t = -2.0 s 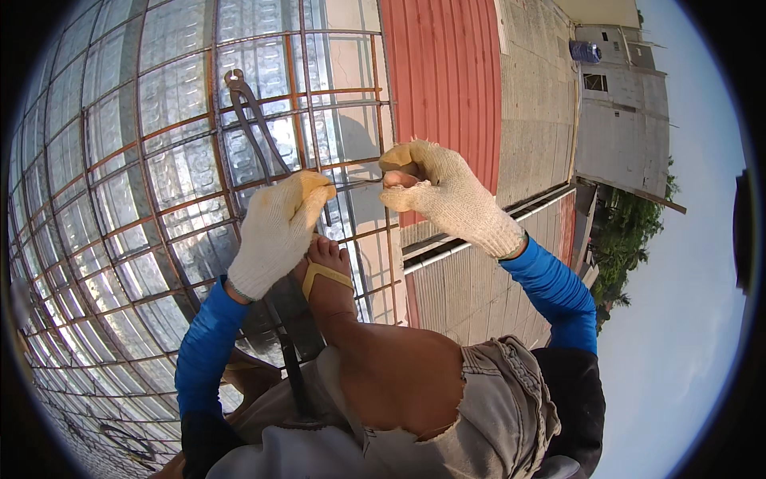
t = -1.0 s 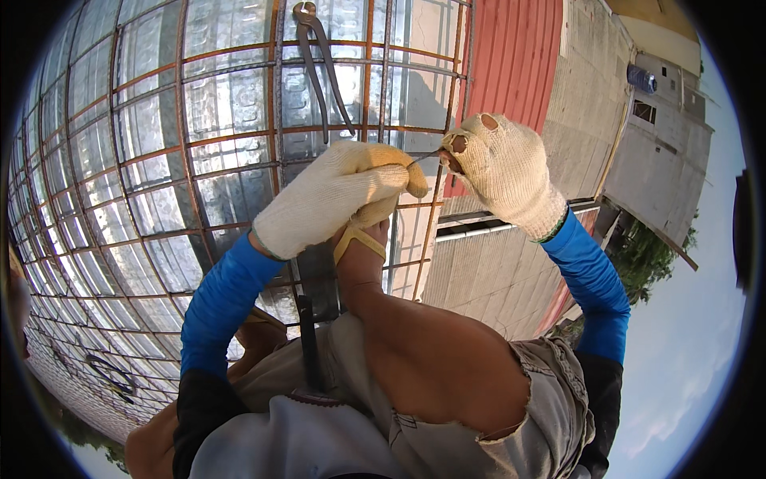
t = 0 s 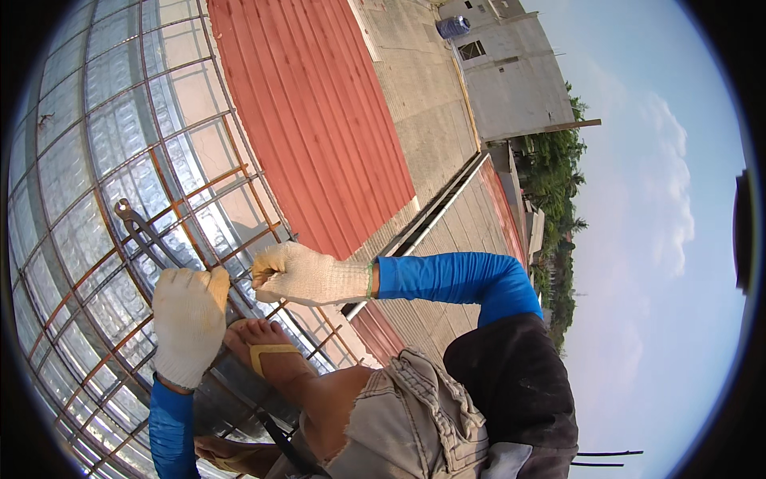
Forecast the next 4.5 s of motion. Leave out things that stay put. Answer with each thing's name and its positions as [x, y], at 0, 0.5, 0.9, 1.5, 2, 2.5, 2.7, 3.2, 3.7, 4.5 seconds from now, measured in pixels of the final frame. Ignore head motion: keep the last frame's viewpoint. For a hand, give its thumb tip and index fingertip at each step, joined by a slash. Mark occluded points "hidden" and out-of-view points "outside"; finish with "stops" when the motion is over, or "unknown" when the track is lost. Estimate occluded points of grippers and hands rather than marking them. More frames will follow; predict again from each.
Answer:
thin piece of tie wire: [242, 277] [245, 293] [256, 297] [270, 288] [247, 285] [258, 300] [243, 278] [255, 277] [250, 269] [245, 268]
left hand: [218, 294]/[218, 277] [236, 303]/[231, 298] [251, 311]/[250, 303] [262, 310]/[260, 304] [234, 300]/[231, 286] [250, 307]/[248, 292] [242, 301]/[245, 297] [262, 305]/[258, 294] [254, 305]/[247, 286] [249, 297]/[247, 282]
right hand: [263, 294]/[256, 277] [257, 293]/[255, 266] [253, 293]/[248, 277] [272, 281]/[264, 262] [264, 289]/[271, 277] [269, 298]/[274, 283] [272, 276]/[250, 254] [253, 281]/[263, 274] [255, 278]/[246, 253] [272, 262]/[249, 254]

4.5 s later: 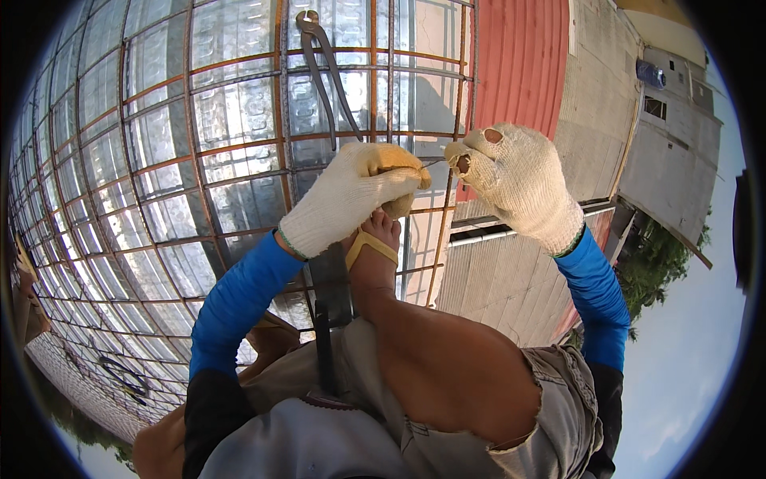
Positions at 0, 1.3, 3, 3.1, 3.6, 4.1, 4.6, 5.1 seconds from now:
thin piece of tie wire: [434, 162] [426, 124] [428, 78] [432, 73] [421, 66] [415, 92] [393, 89] [394, 95]
left hand: [415, 190]/[416, 174] [414, 146]/[410, 125] [402, 79]/[392, 74] [396, 73]/[385, 66] [360, 55]/[356, 52] [348, 70]/[356, 64] [349, 60]/[351, 57] [359, 51]/[353, 50]
right hand: [470, 176]/[459, 153] [414, 158]/[420, 137] [434, 124]/[433, 106] [440, 114]/[439, 98] [430, 82]/[434, 74] [425, 111]/[430, 97] [394, 102]/[408, 96] [395, 108]/[404, 102]

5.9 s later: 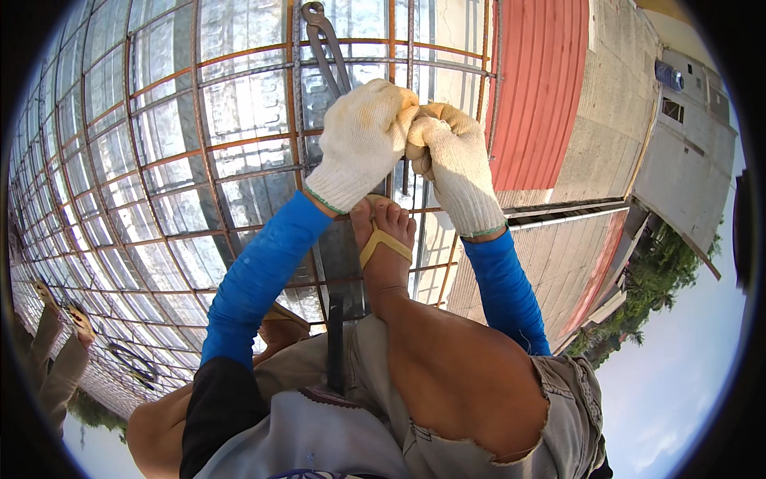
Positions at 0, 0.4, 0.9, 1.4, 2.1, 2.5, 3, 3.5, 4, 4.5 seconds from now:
thin piece of tie wire: [413, 113] [405, 114] [406, 84] [407, 79] [391, 63] [399, 63] [412, 66] [409, 70] stops
left hand: [413, 108]/[411, 100] [399, 101]/[396, 95] [376, 48]/[371, 43] [375, 45]/[371, 40] [375, 50]/[376, 43] [393, 51]/[389, 47] [397, 53]/[393, 46] [397, 47]/[395, 43] stops
right hand: [418, 122]/[408, 120] [409, 123]/[406, 121] [417, 86]/[421, 90] [405, 80]/[413, 82] [403, 79]/[396, 82] [404, 78]/[394, 75] [436, 90]/[435, 83] [422, 85]/[409, 81] [417, 79]/[407, 82] [425, 73]/[411, 73]

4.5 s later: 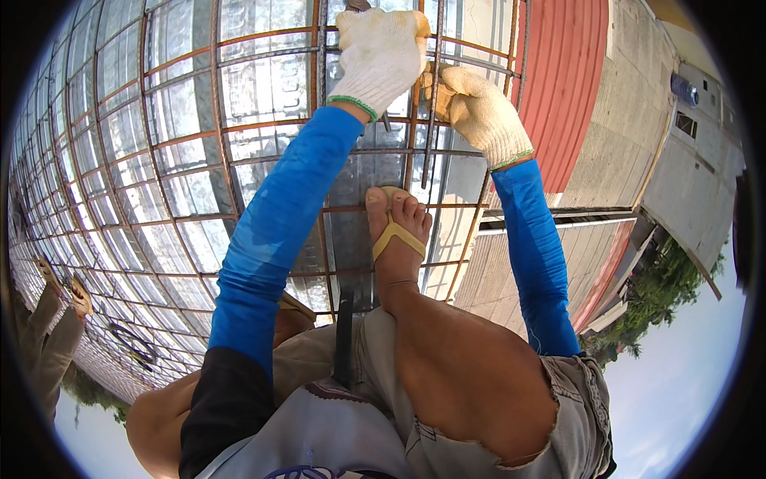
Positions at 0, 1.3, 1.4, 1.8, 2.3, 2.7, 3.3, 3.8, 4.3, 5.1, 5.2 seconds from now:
thin piece of tie wire: [429, 62] [426, 58] [425, 57] [422, 50] [424, 55] [435, 54] [429, 48] [426, 51] [422, 48] [441, 53] [443, 55]
left hand: [425, 35]/[419, 33] [426, 36]/[420, 31] [426, 34]/[420, 30] [414, 45]/[414, 41] [424, 54]/[423, 45] [427, 52]/[420, 47] [425, 46]/[413, 41] [417, 46]/[414, 38] [416, 40]/[409, 28] [423, 43]/[408, 12] [428, 44]/[413, 11]
right hand: [450, 68]/[436, 67] [439, 80]/[437, 57] [430, 79]/[432, 58] [424, 58]/[427, 48] [424, 67]/[431, 54] [479, 73]/[475, 46] [428, 58]/[432, 37] [428, 60]/[430, 43] [427, 55]/[431, 39] [445, 71]/[445, 45] [444, 73]/[444, 43]

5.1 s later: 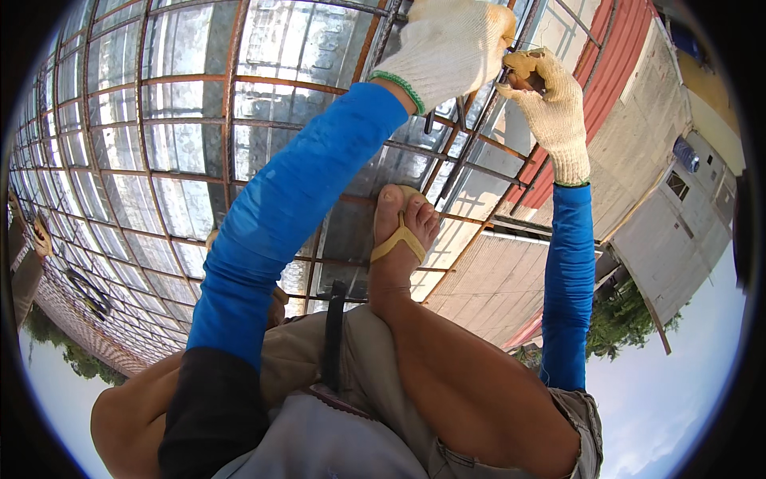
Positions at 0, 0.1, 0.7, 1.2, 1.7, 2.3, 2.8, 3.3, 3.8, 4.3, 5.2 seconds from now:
thin piece of tie wire: [504, 65] [506, 67] [491, 67] [490, 64] [492, 62] [494, 61] [508, 58] [500, 58] [504, 59] [505, 60] [518, 56]
left hand: [490, 48]/[485, 10] [496, 50]/[492, 12] [488, 52]/[494, 21] [483, 48]/[482, 7] [496, 53]/[507, 27] [493, 48]/[506, 19] [503, 48]/[518, 17] [497, 49]/[513, 17] [500, 51]/[513, 19] [510, 46]/[519, 13] [517, 38]/[522, 5]
right hand: [500, 84]/[510, 58] [500, 85]/[511, 56] [491, 79]/[501, 67] [480, 78]/[493, 71] [484, 76]/[489, 54] [488, 69]/[504, 63] [485, 66]/[526, 46] [488, 70]/[511, 51] [475, 80]/[501, 73] [482, 77]/[506, 63] [496, 58]/[502, 63]

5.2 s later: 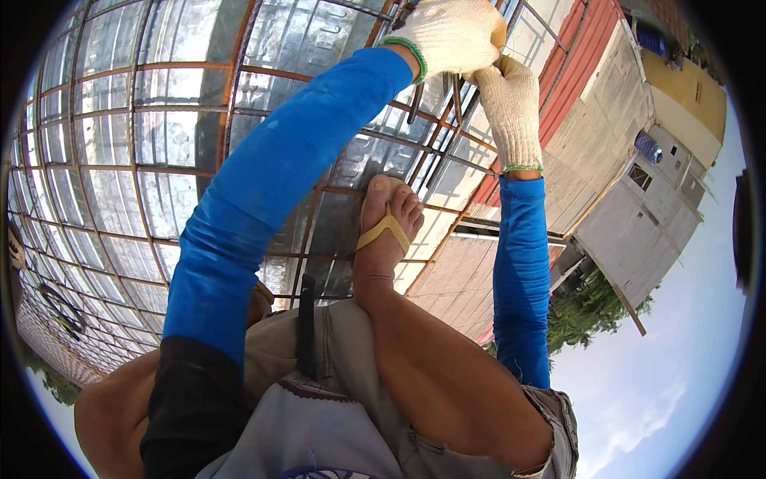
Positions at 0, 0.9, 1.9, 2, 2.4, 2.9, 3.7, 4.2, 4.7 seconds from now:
steel tie-wire pincers: [439, 81] [439, 81] [444, 23] [445, 8] [469, 17] [521, 86] [537, 103] [530, 94] [529, 91]
left hand: [496, 44]/[501, 15] [513, 33]/[515, 3] [444, 62]/[420, 43] [437, 60]/[418, 38] [451, 50]/[433, 22] [530, 130]/[513, 124] [570, 136]/[566, 158] [563, 125]/[559, 144] [566, 108]/[569, 130]
right hand: [475, 61]/[478, 66] [494, 62]/[478, 49] [464, 65]/[480, 55] [468, 68]/[485, 54] [510, 106]/[484, 85] [539, 149]/[540, 109] [587, 124]/[572, 99] [586, 105]/[567, 85] [573, 113]/[566, 85]

